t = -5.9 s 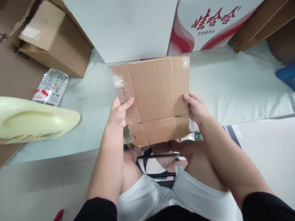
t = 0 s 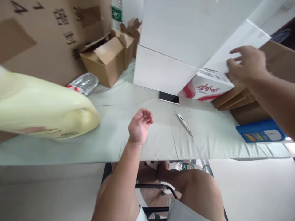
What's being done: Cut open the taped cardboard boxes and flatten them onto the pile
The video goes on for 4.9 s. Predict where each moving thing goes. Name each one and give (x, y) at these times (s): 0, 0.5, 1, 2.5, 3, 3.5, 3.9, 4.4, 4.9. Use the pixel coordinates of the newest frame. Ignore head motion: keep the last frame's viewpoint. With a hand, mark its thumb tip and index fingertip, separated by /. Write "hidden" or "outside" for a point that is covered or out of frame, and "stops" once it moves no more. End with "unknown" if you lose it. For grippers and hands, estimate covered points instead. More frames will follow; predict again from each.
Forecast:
taped brown cardboard box: (104, 60) (109, 63) (130, 74) (168, 119) (170, 123) (169, 123) (170, 123) stops
white utility knife: (185, 124) (185, 124) (185, 124) (185, 124) (185, 124) (188, 125) (193, 121) (211, 131) (214, 161)
left hand: (142, 114)/(148, 115) (121, 112)/(129, 112) (122, 114)/(125, 115) (159, 113)/(159, 123) (165, 116)/(160, 108) (173, 123)/(171, 115) (174, 123)/(171, 115) (174, 123)/(171, 115) (176, 128)/(173, 114)
right hand: (228, 63)/(225, 56) (105, 77)/(102, 68) (141, 84)/(138, 68) (200, 146)/(188, 130) (197, 137)/(190, 131) (190, 125)/(189, 123) (193, 123)/(191, 126) (213, 123)/(211, 127) (205, 150)/(208, 154)

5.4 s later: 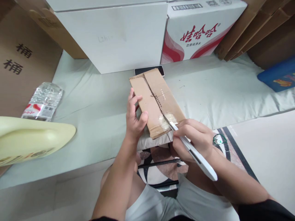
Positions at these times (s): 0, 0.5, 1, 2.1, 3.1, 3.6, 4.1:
taped brown cardboard box: (156, 103) (159, 102) (151, 97) (158, 95) (159, 90) (163, 97) (145, 106)
white utility knife: (193, 150) (242, 158) (185, 103) (198, 109) (198, 109) hidden hidden
left hand: (146, 113)/(142, 98) (145, 110)/(142, 96) (134, 105)/(130, 91) (131, 105)/(129, 102) (140, 108)/(132, 92) (133, 111)/(131, 104) unknown
right hand: (178, 134)/(179, 141) (213, 144)/(213, 154) (180, 107)/(183, 97) unknown

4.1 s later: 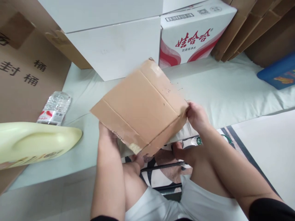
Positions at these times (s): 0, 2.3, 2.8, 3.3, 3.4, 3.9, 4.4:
taped brown cardboard box: (142, 109) outside (263, 18) (265, 11) (265, 11) (265, 11) hidden
right hand: (188, 103)/(183, 107) (258, 37)/(265, 38) (242, 40)/(248, 42) (240, 48)/(251, 42) (259, 33)/(262, 28) (119, 81)/(125, 83) unknown

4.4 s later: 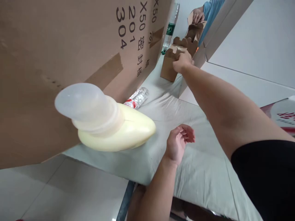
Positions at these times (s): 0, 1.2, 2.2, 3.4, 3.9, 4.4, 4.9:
brown cardboard box with torn seam: hidden (269, 181) outside outside (265, 168) (278, 179) (286, 190)
left hand: (182, 127)/(191, 134) (238, 151)/(234, 140) (277, 174)/(258, 153) (261, 175)/(237, 162) unknown

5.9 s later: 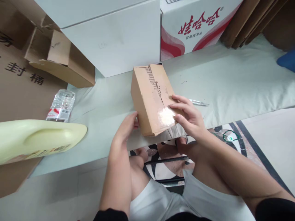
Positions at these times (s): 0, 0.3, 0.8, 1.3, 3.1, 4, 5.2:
brown cardboard box with torn seam: (153, 99) (144, 106) (145, 105) (145, 106) (144, 107) (124, 107) (154, 96)
white utility knife: (194, 102) (194, 102) (189, 102) (200, 138) (225, 134) (183, 106) (183, 106)
left hand: (138, 111)/(142, 116) (129, 122)/(129, 105) (128, 118)/(137, 105) (133, 121)/(139, 105) (154, 137)/(140, 108) (118, 136)/(110, 109) (129, 112)/(121, 113)
right hand: (174, 116)/(167, 108) (166, 127)/(155, 117) (186, 103)/(184, 100) (188, 133)/(196, 136) (207, 113)/(204, 115) (159, 124)/(149, 113) (161, 122)/(161, 107)

